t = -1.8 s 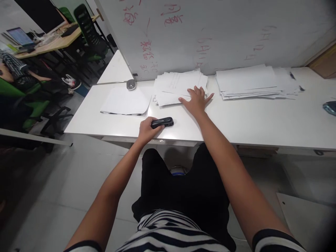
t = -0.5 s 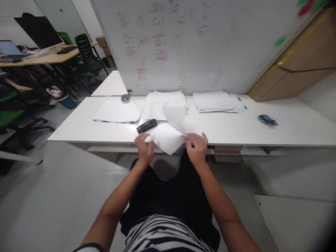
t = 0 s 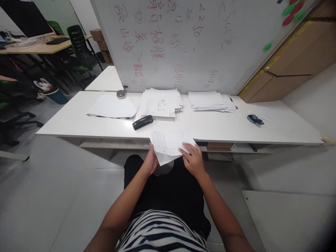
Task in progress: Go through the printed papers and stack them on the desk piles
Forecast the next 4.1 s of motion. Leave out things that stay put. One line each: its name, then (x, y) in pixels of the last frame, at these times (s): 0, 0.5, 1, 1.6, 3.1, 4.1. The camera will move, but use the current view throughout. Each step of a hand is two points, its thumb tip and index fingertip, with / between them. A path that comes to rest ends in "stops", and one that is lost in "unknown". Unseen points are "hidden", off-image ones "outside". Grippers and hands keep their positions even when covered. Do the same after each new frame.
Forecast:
black stapler: (143, 122) (143, 122) (143, 122) (144, 122) (146, 129) (145, 129)
printed sheets with a ruled form: (172, 143) (175, 144) (182, 125) (186, 131) (174, 141) (161, 143)
left hand: (151, 142)/(163, 141) (169, 148)/(172, 146) (163, 125)/(166, 124) (152, 125)/(147, 117) (146, 131)/(144, 126) (144, 113)/(145, 114)
right hand: (185, 155)/(178, 151) (190, 155)/(188, 144) (193, 135)/(195, 133) (197, 144)/(197, 142) (188, 148)/(187, 146) (177, 147)/(175, 147)

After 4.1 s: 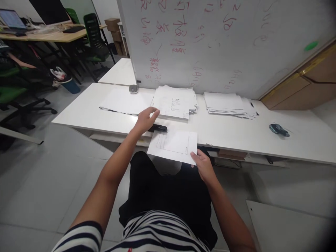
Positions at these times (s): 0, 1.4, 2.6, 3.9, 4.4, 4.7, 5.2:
black stapler: (158, 129) (158, 123) stops
printed sheets with a ruled form: (174, 145) (210, 126) (223, 99) (224, 102) stops
printed sheets with dark markings: (173, 104) (173, 104) (173, 104) (173, 104) (173, 104) (173, 104) (176, 97)
left hand: (159, 112)/(160, 113) (157, 125)/(156, 120) (158, 125)/(153, 121) stops
right hand: (191, 152)/(188, 151) (228, 141)/(226, 142) (219, 107)/(219, 104) (224, 118)/(219, 115) (223, 117)/(219, 114) (207, 111)/(204, 105) (188, 105)/(185, 101)

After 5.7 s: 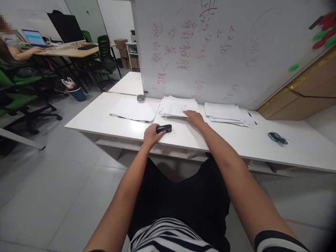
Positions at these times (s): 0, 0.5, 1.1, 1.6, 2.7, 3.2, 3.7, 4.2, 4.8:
printed sheets with dark markings: (178, 107) (178, 106) (181, 100) (185, 145) (196, 164) (201, 165) (218, 166) (220, 171) (199, 158)
blank white sheets: hidden hidden hidden hidden hidden hidden (183, 116) (183, 106) (182, 107)
left hand: (164, 131)/(160, 127) (164, 132)/(160, 127) (163, 130)/(159, 126) (161, 148)/(168, 148) (176, 153)/(176, 156) (177, 156)/(169, 160) (178, 109)/(174, 111) (188, 104)/(180, 98) (178, 153)/(176, 150)
right hand: (186, 117)/(183, 112) (184, 114)/(185, 116) (193, 107)/(194, 112) (200, 157)/(196, 153) (212, 167)/(209, 162) (214, 170)/(211, 168) (227, 177)/(229, 174) (233, 187)/(232, 182) (215, 168)/(213, 164)

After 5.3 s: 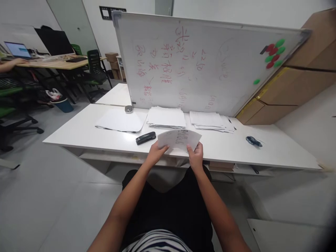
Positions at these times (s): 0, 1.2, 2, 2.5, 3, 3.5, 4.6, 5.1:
black stapler: (146, 138) (152, 141) (153, 141) (156, 142) (153, 144) (151, 140) (150, 137) (151, 137)
printed sheets with dark markings: (180, 139) (184, 164) (171, 157) (172, 158) (170, 159) (184, 153) (209, 119) (207, 119)
left hand: (169, 146)/(167, 141) (154, 144)/(151, 141) (156, 143)/(156, 140) (167, 132)/(166, 134) (166, 129)/(165, 123) (153, 142)/(148, 134) (153, 140)/(149, 137) (152, 140)/(148, 137)
right hand: (188, 145)/(193, 140) (201, 174)/(200, 170) (185, 161)/(183, 157) (186, 163)/(183, 160) (185, 167)/(183, 164) (201, 161)/(200, 161) (222, 121)/(225, 118) (212, 124)/(215, 120)

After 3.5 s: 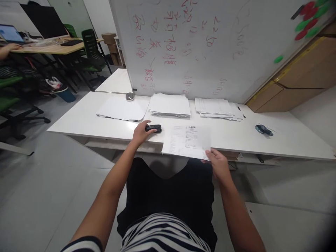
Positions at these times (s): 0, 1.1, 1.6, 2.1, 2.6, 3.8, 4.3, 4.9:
printed sheets with dark markings: (187, 141) (215, 106) stops
right hand: (205, 150)/(203, 150) (230, 108)/(234, 104) (219, 112)/(223, 107) (177, 112)/(174, 112) (177, 112)/(176, 110) (180, 109)/(181, 107) (179, 110)/(181, 106) (185, 107)/(182, 105)

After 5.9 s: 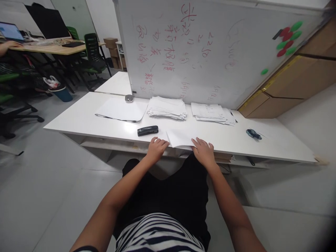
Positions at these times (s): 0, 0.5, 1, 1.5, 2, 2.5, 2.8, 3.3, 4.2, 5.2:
blank white sheets: (180, 138) (175, 143) (182, 154) (180, 134) (178, 134) (188, 146) (189, 152) (175, 147) (166, 148) (168, 148)
left hand: (165, 145)/(171, 145) (159, 144)/(161, 145) (169, 160)/(169, 157) (162, 136)/(160, 137) (160, 137)/(158, 139) (171, 144)/(166, 146) (159, 131)/(154, 127) (158, 137)/(152, 134) (163, 120)/(161, 118) (152, 138)/(149, 129)
right hand: (194, 147)/(191, 140) (188, 151)/(185, 143) (201, 159)/(204, 154) (200, 139)/(200, 140) (193, 142)/(194, 142) (197, 158)/(196, 158) (200, 160)/(198, 160) (189, 154)/(187, 153) (179, 152)/(177, 155) (179, 155)/(179, 153)

